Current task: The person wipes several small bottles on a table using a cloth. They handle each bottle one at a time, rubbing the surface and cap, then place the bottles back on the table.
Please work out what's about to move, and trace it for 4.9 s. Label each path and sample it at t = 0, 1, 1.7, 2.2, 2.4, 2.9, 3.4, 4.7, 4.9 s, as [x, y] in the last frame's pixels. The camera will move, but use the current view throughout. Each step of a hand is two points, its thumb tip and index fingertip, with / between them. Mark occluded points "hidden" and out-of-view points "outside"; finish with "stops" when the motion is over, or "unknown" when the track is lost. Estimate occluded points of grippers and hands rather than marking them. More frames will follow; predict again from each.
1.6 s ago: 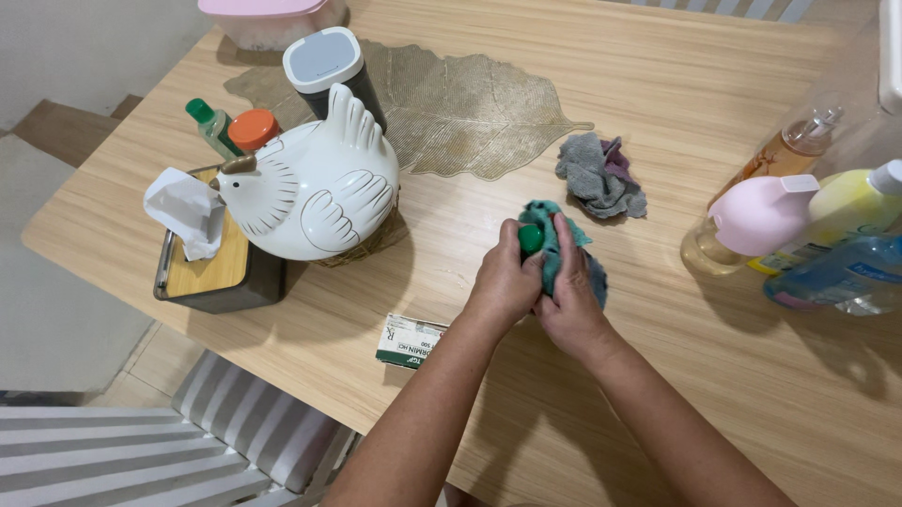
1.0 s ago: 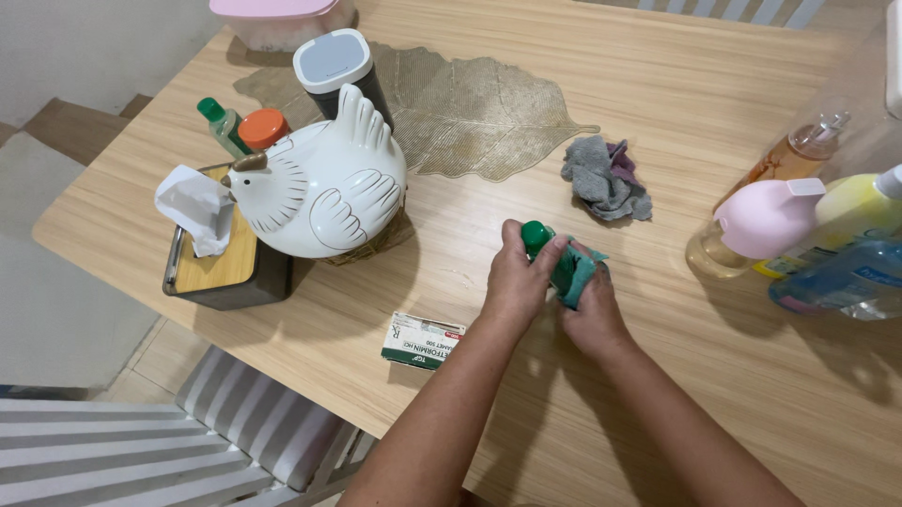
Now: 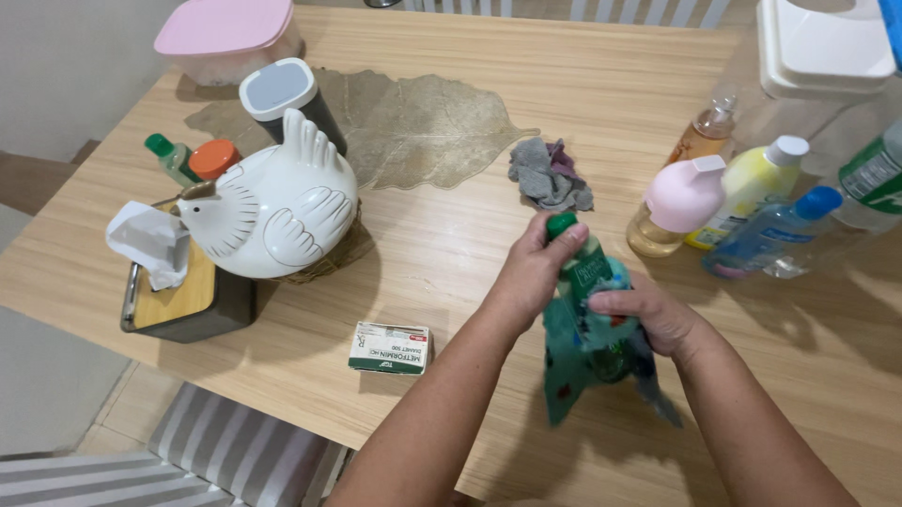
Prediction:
large green alcohol bottle: [592, 289] [635, 281] [627, 286] [608, 256] [608, 261] [620, 280] [647, 258] [724, 234] [723, 230]
teal and blue patterned cloth: [592, 345] [637, 340] [643, 305] [648, 251] [628, 264] [634, 335] [660, 331] [720, 365] [719, 363]
left hand: [585, 225]/[582, 226] [630, 210]/[635, 209] [628, 218]/[636, 213] [626, 216]/[609, 215] [624, 225]/[610, 214] [613, 218]/[613, 209] [663, 210]/[652, 191] [774, 230]/[752, 193] [789, 232]/[745, 188]
right hand: [596, 300]/[571, 280] [649, 326]/[618, 275] [613, 261]/[617, 242] [586, 280]/[639, 203] [591, 285]/[611, 226] [637, 309]/[599, 266] [698, 278]/[666, 270] [728, 318]/[718, 318] [731, 314]/[722, 314]

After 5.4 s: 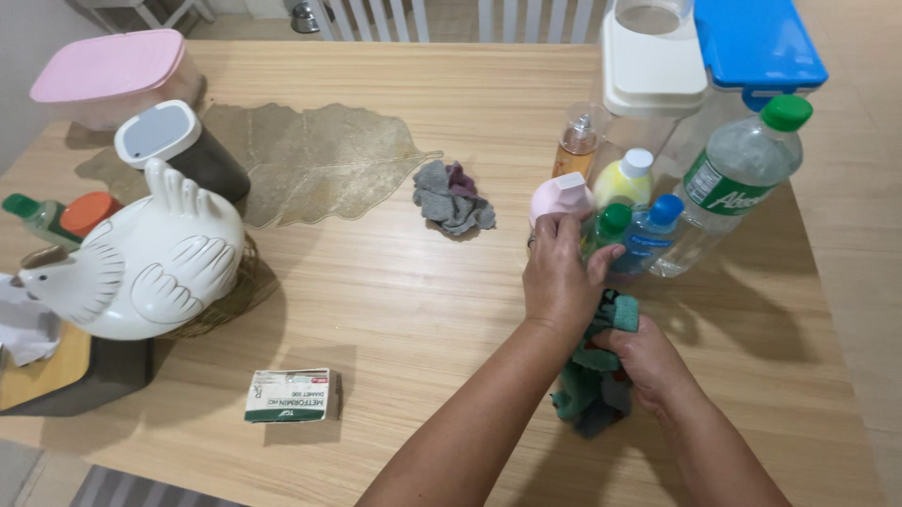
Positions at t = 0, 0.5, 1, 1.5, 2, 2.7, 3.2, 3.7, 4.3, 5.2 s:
large green alcohol bottle: [603, 237] [595, 277] stops
teal and blue patterned cloth: [593, 369] [540, 314] [390, 309] [194, 288] [142, 283] [39, 277] outside [4, 267] [59, 190] [298, 272]
small clear bottle with green cap: [45, 221] [45, 221] [45, 221] [45, 221] [45, 221] [45, 221] [26, 212] [5, 215] outside [308, 274]
left hand: [621, 251]/[588, 213] [517, 265]/[515, 248] [345, 274]/[345, 253] [133, 271]/[115, 236] [52, 264]/[61, 245] outside [41, 205]/outside [4, 201]/outside outside [318, 273]/[305, 260]
right hand: [595, 337]/[587, 325] [539, 329]/[527, 305] [394, 324]/[383, 288] [202, 316]/[202, 232] [162, 278]/[159, 268] [29, 262]/[28, 257] outside [5, 243]/[11, 229] [49, 173]/[60, 126] [284, 282]/[303, 244]

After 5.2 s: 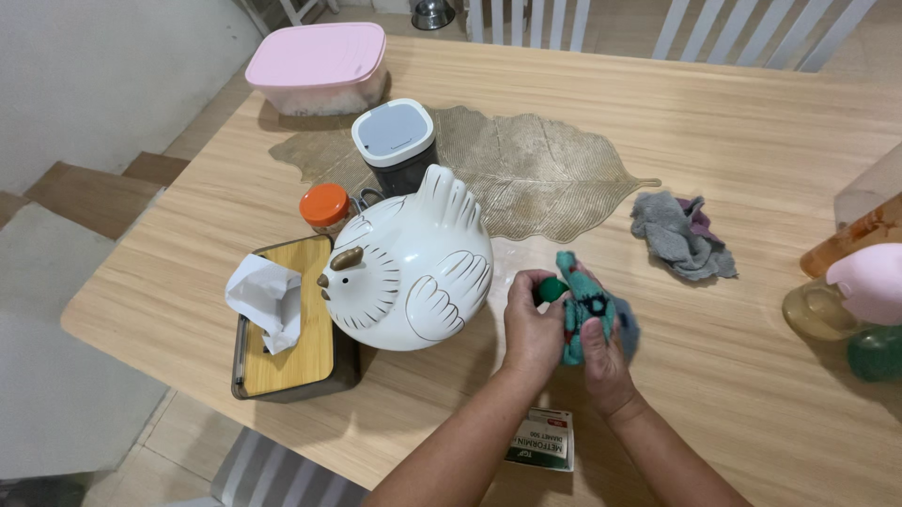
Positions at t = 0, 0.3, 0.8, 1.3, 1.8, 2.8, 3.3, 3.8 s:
teal and blue patterned cloth: [589, 307] [612, 325] [632, 324] [654, 323] [627, 326] stops
small clear bottle with green cap: [558, 301] [564, 335] [566, 336] [584, 333] [561, 342] [571, 329] [580, 331] [579, 342]
left hand: [565, 301]/[550, 285] [562, 345]/[549, 328] [558, 350]/[553, 333] [564, 353]/[555, 332] [556, 354]/[549, 331] [560, 341]/[549, 332] [571, 340]/[561, 348] [571, 335]/[574, 357]
right hand: [590, 319]/[581, 273] [576, 337]/[581, 298] [565, 351]/[566, 307] [617, 301]/[614, 282] [565, 333]/[562, 307] [579, 344]/[574, 306] [602, 314]/[600, 296] [609, 298]/[610, 297]

